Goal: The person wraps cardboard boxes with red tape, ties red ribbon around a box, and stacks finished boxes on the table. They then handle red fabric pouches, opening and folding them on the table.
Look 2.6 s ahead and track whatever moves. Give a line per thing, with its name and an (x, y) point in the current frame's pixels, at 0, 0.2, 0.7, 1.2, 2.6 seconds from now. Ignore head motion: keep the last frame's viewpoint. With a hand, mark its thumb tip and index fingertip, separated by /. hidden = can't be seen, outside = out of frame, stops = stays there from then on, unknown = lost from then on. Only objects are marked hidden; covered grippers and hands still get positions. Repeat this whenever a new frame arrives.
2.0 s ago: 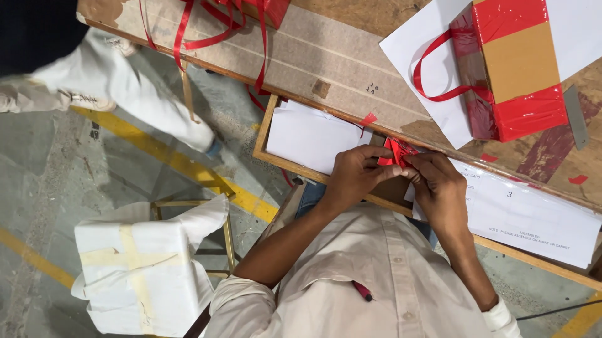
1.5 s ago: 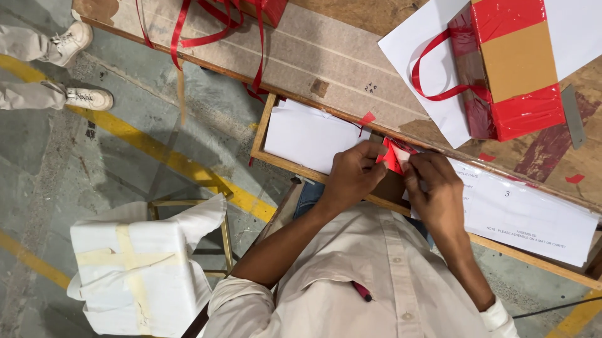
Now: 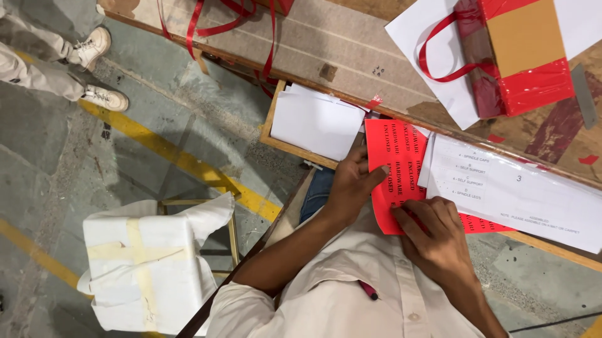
red sheet of hardware labels: (397, 174) (397, 173) (397, 177) (388, 173) (361, 177)
left hand: (386, 169)/(381, 149) (389, 168)/(394, 155) (393, 170)/(394, 167) (387, 172)/(394, 166) (391, 170)/(401, 172)
right hand: (405, 230)/(396, 210) (394, 237)/(395, 210) (405, 175)/(389, 148) (400, 169)/(387, 151) (428, 179)/(440, 182)

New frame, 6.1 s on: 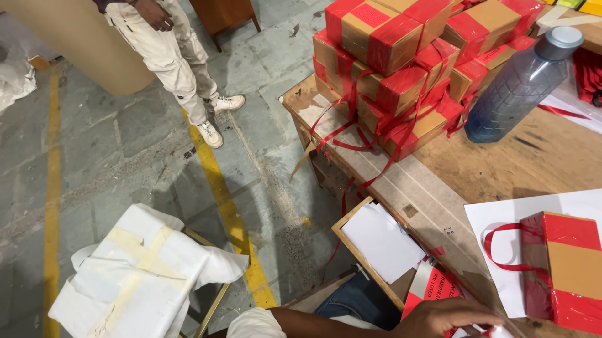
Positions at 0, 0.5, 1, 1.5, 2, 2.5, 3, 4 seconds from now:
red sheet of hardware labels: (431, 289) (431, 289) (431, 289) (431, 289) (447, 332) (422, 333) outside (423, 333)
torn red label piece: (475, 330) outside outside outside outside hidden hidden hidden
red HARDWARE ENCLOSED sticker: hidden hidden hidden hidden hidden hidden (444, 304) (435, 296)
left hand: outside/(493, 327) outside outside outside outside (404, 295)/(410, 273) (420, 305)/(413, 277) (432, 298)/(439, 301)

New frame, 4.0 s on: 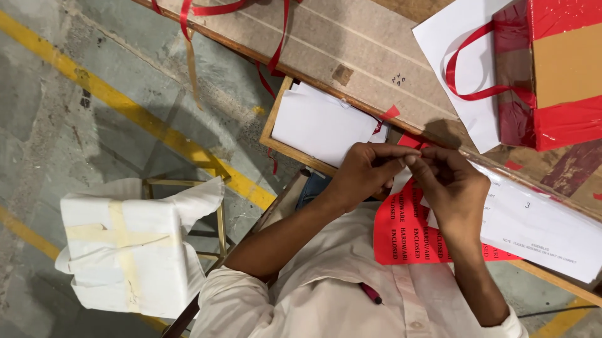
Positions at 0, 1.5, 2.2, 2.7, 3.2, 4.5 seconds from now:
red sheet of hardware labels: (406, 218) (409, 206) (411, 172) (399, 162) (401, 163) (387, 155)
red HARDWARE ENCLOSED sticker: (410, 150) (525, 219) (528, 225) (540, 233) (552, 220) (600, 85)
left hand: (407, 161)/(416, 157) (388, 178)/(384, 139) (427, 224)/(436, 213) (417, 215)/(428, 214) (443, 223)/(458, 214) (502, 171)/(513, 128)
right hand: (413, 161)/(421, 155) (544, 255)/(530, 268) (548, 258)/(534, 273) (561, 263)/(545, 269) (561, 252)/(555, 254) outside

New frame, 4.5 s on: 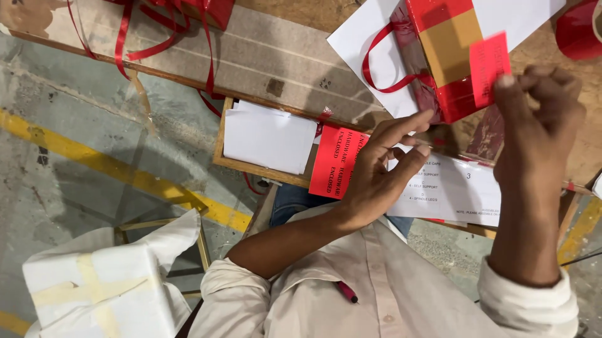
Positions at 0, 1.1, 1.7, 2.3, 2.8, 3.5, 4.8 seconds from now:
cardboard box with red tape and ribbon loop: (444, 53) (443, 51) (442, 49) (438, 48) (458, 54) (444, 56) (433, 64)
red HARDWARE ENCLOSED sticker: (490, 69) (461, 46) (460, 41) (458, 42) (481, 51) (466, 53) (450, 61)
left hand: (425, 154)/(426, 115) (407, 158)/(414, 132) (397, 158)/(404, 133) (386, 160)/(392, 136) (371, 165)/(379, 137) (372, 166)/(381, 140) (368, 171)/(376, 150)
right hand: (501, 80)/(501, 94) (476, 52)/(478, 64) (471, 43)/(476, 64) (467, 43)/(470, 58) (484, 63)/(519, 77) (463, 12)/outside (440, 36)/(446, 46)

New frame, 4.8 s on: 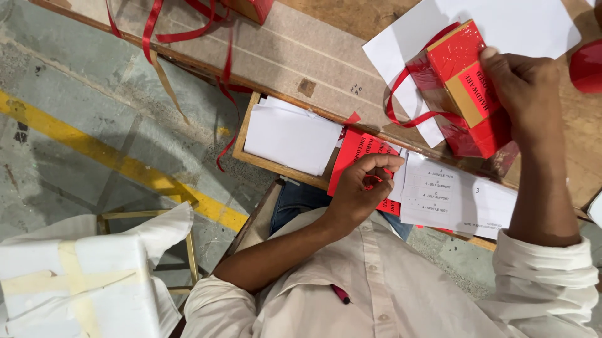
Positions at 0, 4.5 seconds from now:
wooden drawer holding papers: (393, 177) (422, 164)
left hand: (392, 184)/(400, 164) (378, 153)/(390, 148)
right hand: (477, 66)/(475, 76) (544, 175)/(547, 161)

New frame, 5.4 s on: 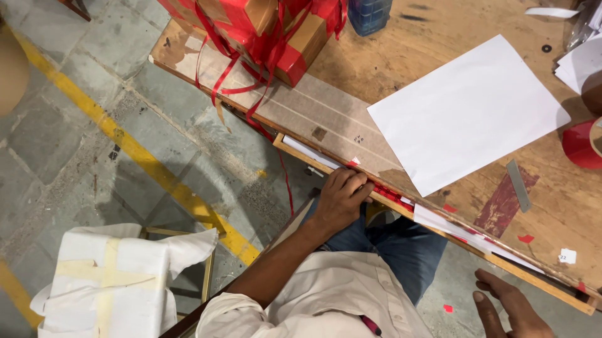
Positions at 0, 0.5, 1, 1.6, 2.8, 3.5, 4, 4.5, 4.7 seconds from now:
wooden drawer holding papers: (428, 220) (429, 215) (429, 207) hidden hidden hidden hidden hidden hidden
left hand: (371, 195)/(371, 185) (372, 182)/(384, 172) (368, 161)/(382, 159) (367, 163)/(379, 162) (369, 170)/(384, 162) (377, 167)/(384, 161) (376, 168)/(371, 164) (366, 167)/(368, 163) (358, 172)/(367, 165)
right hand: (476, 293)/(482, 275) (472, 300)/(477, 276) (469, 302)/(472, 277) (462, 306)/(466, 281) (447, 307)/(452, 276) (326, 311)/(296, 271) (292, 296)/(269, 275) (287, 283)/(272, 267) (399, 216)/(404, 192)

